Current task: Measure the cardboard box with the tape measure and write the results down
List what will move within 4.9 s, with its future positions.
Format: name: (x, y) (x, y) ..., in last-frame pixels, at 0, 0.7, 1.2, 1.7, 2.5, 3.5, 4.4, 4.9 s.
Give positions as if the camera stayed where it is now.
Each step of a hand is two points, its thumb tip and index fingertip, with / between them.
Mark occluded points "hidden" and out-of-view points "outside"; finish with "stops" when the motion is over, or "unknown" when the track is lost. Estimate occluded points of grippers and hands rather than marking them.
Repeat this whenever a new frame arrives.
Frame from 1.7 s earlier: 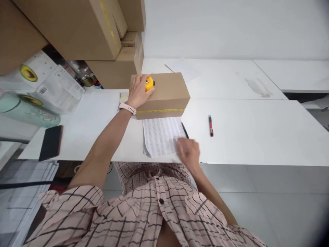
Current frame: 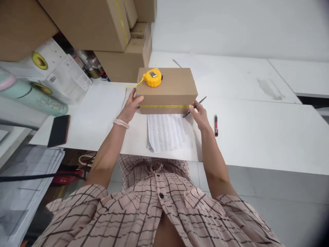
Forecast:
cardboard box with yellow tape stripe: (166, 91) (212, 88) (211, 85) stops
black pen: (195, 106) (196, 112) (196, 115) (192, 116) (192, 116) (192, 116) (203, 148) (202, 141)
printed paper sheets: (168, 132) (168, 132) (167, 126) (167, 125) stops
left hand: (143, 98)/(139, 88) (193, 76)/(192, 75) (158, 98)/(157, 96) unknown
right hand: (188, 107)/(189, 102) (220, 99)/(223, 100) (186, 116)/(188, 118) (187, 118)/(187, 121) (185, 118)/(187, 118) (186, 118)/(188, 116) (198, 135)/(188, 139) (189, 137)/(186, 142)

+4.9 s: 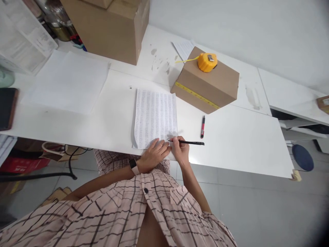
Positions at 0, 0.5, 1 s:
right hand: (175, 137)/(172, 141) (176, 140)/(178, 144) (175, 140)/(178, 145)

